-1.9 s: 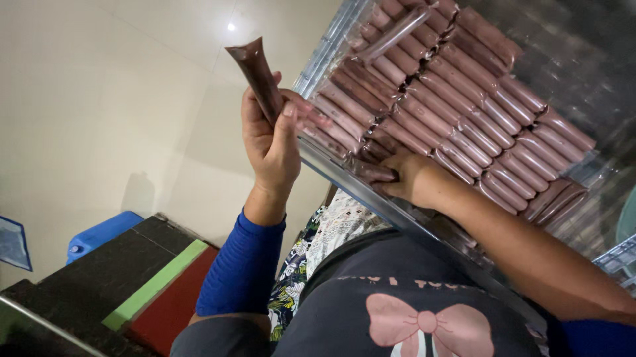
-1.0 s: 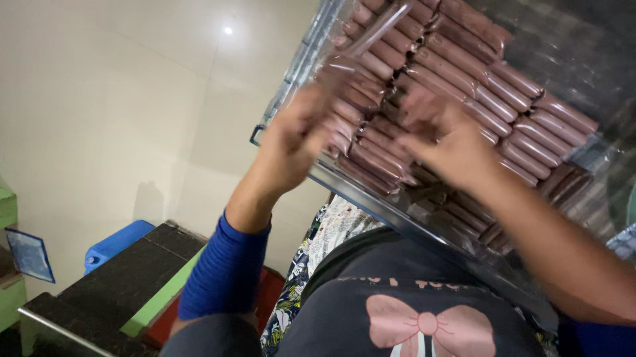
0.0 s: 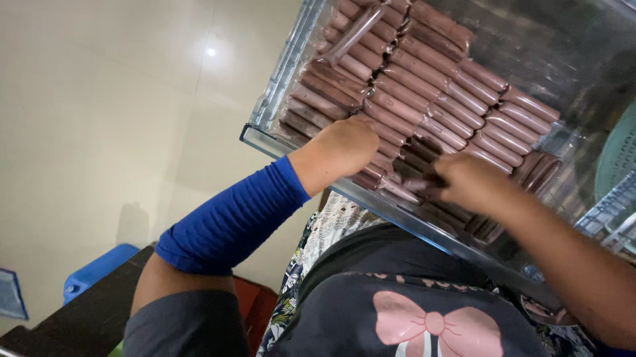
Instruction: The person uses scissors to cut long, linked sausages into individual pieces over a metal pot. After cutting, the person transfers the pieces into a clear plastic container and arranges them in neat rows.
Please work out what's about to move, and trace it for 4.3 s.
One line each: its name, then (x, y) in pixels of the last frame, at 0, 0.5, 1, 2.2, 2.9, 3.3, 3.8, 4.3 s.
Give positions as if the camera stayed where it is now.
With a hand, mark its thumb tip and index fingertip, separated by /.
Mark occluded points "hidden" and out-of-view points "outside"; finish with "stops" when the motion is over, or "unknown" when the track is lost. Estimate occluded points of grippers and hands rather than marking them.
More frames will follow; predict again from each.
wrapped pink sausage: (353, 35) (353, 35) (377, 14) hidden hidden hidden hidden hidden
wrapped pink sausage: (422, 183) (373, 141) (372, 134) hidden hidden hidden hidden hidden
small bunch of wrapped sausages: hidden hidden hidden hidden (577, 284) (569, 267) (577, 272) (573, 273)
left hand: (362, 150)/(361, 147) (344, 134)/(340, 134) (361, 26)/(360, 28) (394, 138)/(407, 130) (520, 209)/(536, 200) (482, 221)/(488, 213) (510, 234)/(514, 228) (536, 253)/(539, 247)
right hand: (441, 197)/(441, 179) (377, 136)/(370, 128) (398, 155)/(395, 138) outside (585, 270)/(586, 286) (575, 253)/(581, 282) (584, 258)/(596, 282) (580, 262)/(592, 275)

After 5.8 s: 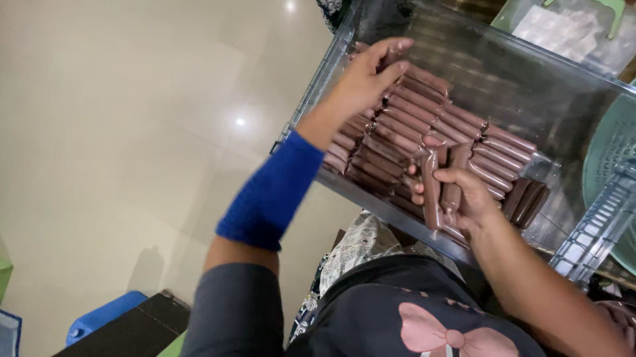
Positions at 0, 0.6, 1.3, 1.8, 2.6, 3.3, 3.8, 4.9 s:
small bunch of wrapped sausages: (442, 183) (430, 138) (401, 107) (410, 103) (418, 101) hidden hidden hidden
left hand: (400, 73)/(403, 55) (357, 117)/(370, 112) (362, 118)/(369, 109) (390, 143)/(401, 139) (380, 120)/(399, 105) (427, 138)/(438, 123) (629, 314)/outside (533, 302)/(536, 272)
right hand: (440, 177)/(427, 142) (412, 144)/(415, 114) (398, 132)/(412, 115) (407, 125)/(420, 114) (449, 127)/(451, 122) (613, 215)/(603, 209) outside (611, 352)/outside

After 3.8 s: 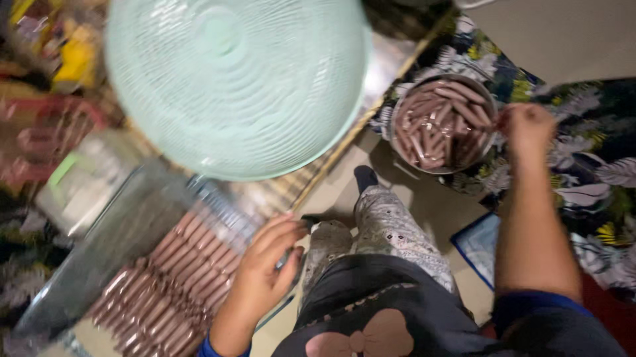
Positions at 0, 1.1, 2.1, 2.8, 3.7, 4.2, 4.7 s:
small bunch of wrapped sausages: hidden (406, 159) (407, 171) (359, 185) (152, 258) (143, 263) (139, 263)
bunch of wrapped sausages: hidden (463, 139) (451, 148) (470, 145) (177, 257) (187, 257) (177, 257)
left hand: (296, 251)/(301, 232) (411, 149)/(380, 141) (413, 160)/(411, 172) (380, 199)/(369, 191) (154, 286)/(147, 272) (135, 275)/(135, 265) (132, 272)/(127, 261)
right hand: (517, 107)/(505, 114) (451, 124)/(483, 122) (439, 140)/(458, 146) (470, 155)/(476, 150) (178, 269)/(168, 251) (190, 269)/(188, 259) (177, 268)/(175, 259)

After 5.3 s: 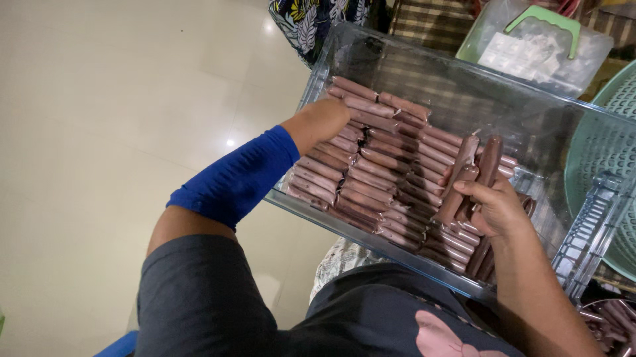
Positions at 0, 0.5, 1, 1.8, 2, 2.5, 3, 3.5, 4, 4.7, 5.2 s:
small bunch of wrapped sausages: (366, 113) (375, 112) (358, 108) (354, 104) hidden hidden hidden hidden hidden hidden hidden
bunch of wrapped sausages: (471, 177) (475, 173) (474, 173) (433, 136) (393, 100) (363, 60) (379, 53) (370, 49) (424, 72) (405, 104) (402, 108)
left hand: (338, 120)/(338, 119) (370, 115)/(370, 110) (335, 112)/(337, 112) (347, 112)/(350, 108) (347, 122)/(352, 107) (350, 126)/(353, 107) (357, 119)/(362, 105) (355, 111)/(366, 86) (372, 113)/(386, 90) (375, 111)/(385, 87) (381, 134)/(390, 128)
right hand: (459, 186)/(453, 170) (462, 181)/(460, 165) (458, 181)/(457, 164) (416, 145)/(431, 130) (376, 113)/(401, 73) (367, 76)/(380, 57) (377, 68)/(389, 44) (367, 66)/(376, 49) (415, 83)/(423, 82) (406, 134)/(410, 115) (439, 189)/(440, 173)

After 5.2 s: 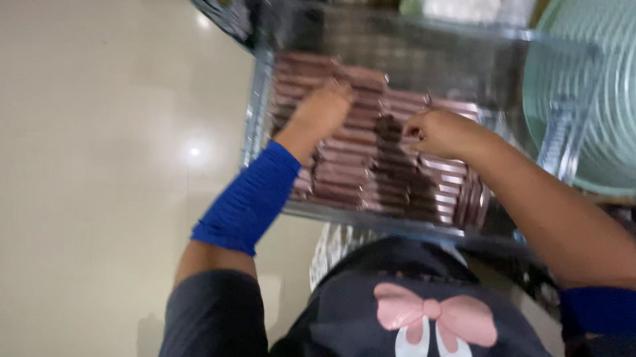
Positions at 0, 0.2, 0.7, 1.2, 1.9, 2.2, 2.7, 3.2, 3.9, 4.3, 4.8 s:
bunch of wrapped pink sausages: hidden hidden hidden hidden hidden hidden hidden (523, 235) (524, 246) (527, 251) (563, 256)
handful of wrapped sausages: hidden hidden hidden hidden hidden hidden hidden (550, 269) (548, 272) (550, 274) (588, 278)
left hand: (344, 108)/(351, 100) (341, 108)/(353, 94) (340, 109)/(348, 104) (339, 97)/(353, 81) (359, 99)/(364, 85) (521, 167)/(525, 157) (589, 268)/(590, 261) (522, 254)/(515, 233) (528, 264)/(517, 235) (534, 268)/(519, 249) (569, 274)/(547, 268)
right hand: (412, 150)/(410, 133) (420, 183)/(416, 172) (376, 96)/(374, 76) (396, 92)/(394, 87) outside outside/(625, 299) (548, 251)/(553, 269) (561, 258)/(545, 262) (560, 264)/(545, 256) (555, 261)/(547, 253) (589, 268)/(583, 261)

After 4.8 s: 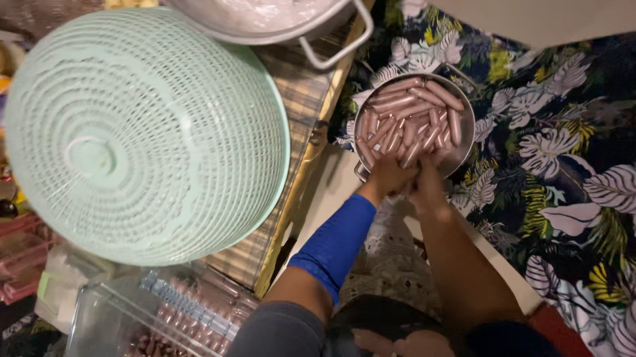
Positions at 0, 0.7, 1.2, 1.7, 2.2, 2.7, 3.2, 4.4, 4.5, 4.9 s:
bunch of wrapped pink sausages: (399, 157) (348, 187) outside outside outside outside outside stops
handful of wrapped sausages: (429, 151) (400, 153) outside (139, 350) (149, 355) outside outside outside outside outside
left hand: (417, 168)/(409, 174) (368, 230)/(348, 182) outside outside outside outside outside outside outside outside
right hand: (419, 142)/(406, 148) (386, 164)/(358, 156) outside outside/(158, 345) outside/(161, 349) outside outside outside outside outside

